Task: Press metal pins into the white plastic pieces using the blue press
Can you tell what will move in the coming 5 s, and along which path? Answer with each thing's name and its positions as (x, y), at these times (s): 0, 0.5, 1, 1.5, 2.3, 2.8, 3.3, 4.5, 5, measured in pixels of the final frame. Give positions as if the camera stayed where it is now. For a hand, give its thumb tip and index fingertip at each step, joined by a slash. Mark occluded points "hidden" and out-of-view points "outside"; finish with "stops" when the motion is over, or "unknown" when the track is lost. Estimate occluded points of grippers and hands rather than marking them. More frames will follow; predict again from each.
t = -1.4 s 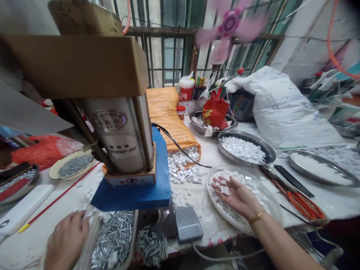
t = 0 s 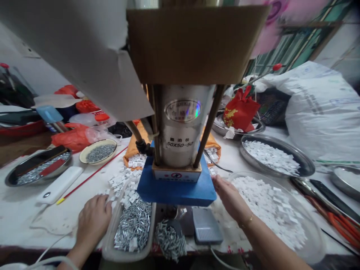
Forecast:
handful of small white plastic pieces: hidden hidden (255, 200) (251, 203) (247, 194) (225, 194) hidden hidden hidden

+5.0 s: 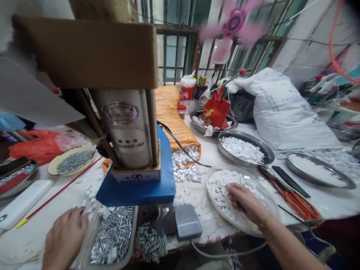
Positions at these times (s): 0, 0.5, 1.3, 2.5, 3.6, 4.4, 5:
handful of small white plastic pieces: (231, 197) (230, 193) (201, 187) hidden hidden hidden hidden
handful of small white plastic pieces: hidden hidden hidden (222, 185) (189, 189) hidden hidden
handful of small white plastic pieces: hidden hidden hidden hidden hidden (229, 190) (223, 187)
right hand: (224, 186)/(229, 192) (227, 180)/(230, 183) (200, 181)/(196, 179) (226, 176)/(217, 177) (192, 175)/(187, 176) (225, 176)/(222, 179) (221, 181)/(219, 177)

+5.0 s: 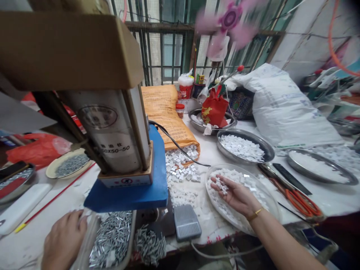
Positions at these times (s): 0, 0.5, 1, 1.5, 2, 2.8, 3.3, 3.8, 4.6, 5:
handful of small white plastic pieces: (222, 186) (225, 188) (212, 188) (192, 189) hidden hidden hidden hidden hidden hidden
left hand: (83, 216)/(81, 216) (84, 217)/(83, 215) (84, 215)/(85, 215) (116, 223)/(121, 219) (124, 227)/(130, 216) (124, 224)/(129, 218) stops
right hand: (220, 180)/(218, 176) (223, 177)/(220, 178) (218, 175)/(210, 176) (198, 174)/(190, 178) (205, 203)/(207, 194) (229, 188)/(229, 184) (238, 174)/(227, 173) (235, 177)/(227, 173) (223, 191)/(223, 190) (228, 186)/(221, 179)

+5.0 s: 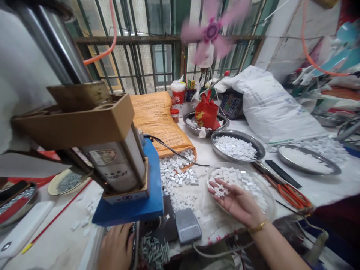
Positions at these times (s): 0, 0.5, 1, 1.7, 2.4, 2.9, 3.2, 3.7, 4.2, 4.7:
handful of small white plastic pieces: (219, 191) (196, 193) hidden hidden hidden hidden hidden hidden hidden hidden
left hand: (130, 233)/(133, 225) (131, 237)/(133, 231) (132, 237)/(133, 231) (133, 237)/(136, 233) stops
right hand: (223, 187)/(217, 181) (195, 184)/(192, 184) (178, 195)/(177, 194) (221, 187)/(225, 191) (216, 182)/(216, 182) (219, 180)/(217, 180) (213, 177)/(213, 180) (213, 177)/(208, 179) (196, 174)/(191, 178) (223, 201)/(224, 198)

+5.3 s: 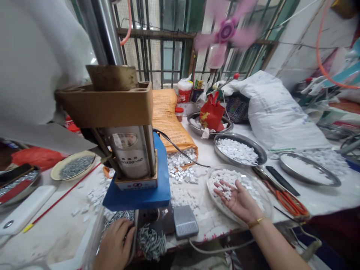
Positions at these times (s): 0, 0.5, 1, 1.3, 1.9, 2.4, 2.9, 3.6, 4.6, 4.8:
handful of small white plastic pieces: (226, 192) (225, 192) (192, 189) hidden hidden hidden hidden hidden hidden hidden
left hand: (132, 228)/(134, 225) (132, 229)/(134, 225) (131, 227)/(134, 226) (130, 226)/(134, 227) (130, 227)/(134, 226) (124, 229)/(131, 231) stops
right hand: (232, 181)/(220, 181) (229, 181)/(219, 180) (191, 183)/(188, 178) (181, 181)/(181, 178) (194, 200)/(194, 195) (188, 191)/(186, 189) (163, 199)/(160, 198) (166, 192)/(159, 191) (187, 195)/(187, 193) (193, 205)/(194, 203)

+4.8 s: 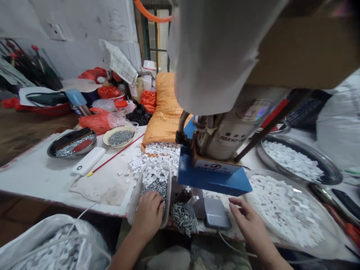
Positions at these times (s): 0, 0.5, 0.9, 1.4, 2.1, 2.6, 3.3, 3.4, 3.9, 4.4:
small metal pin: hidden hidden hidden (190, 214) (192, 213) (192, 213) (192, 215) (192, 215) (191, 211) (197, 205)
left hand: (161, 202)/(164, 204) (161, 204)/(164, 205) (159, 198)/(162, 201) (186, 216)/(190, 218) (187, 214)/(193, 215) (188, 213)/(192, 218) (191, 208)/(188, 212) (193, 208)/(188, 212) (184, 208)/(187, 211) (161, 180)/(164, 180)
right hand: (231, 204)/(229, 202) (188, 218)/(185, 220) (192, 211)/(191, 209) (193, 214)/(191, 213) (195, 213)/(195, 207) (195, 213)/(195, 209) (194, 217)/(195, 210) (194, 218)/(194, 212) (194, 211)/(193, 208) (198, 207)/(195, 204)

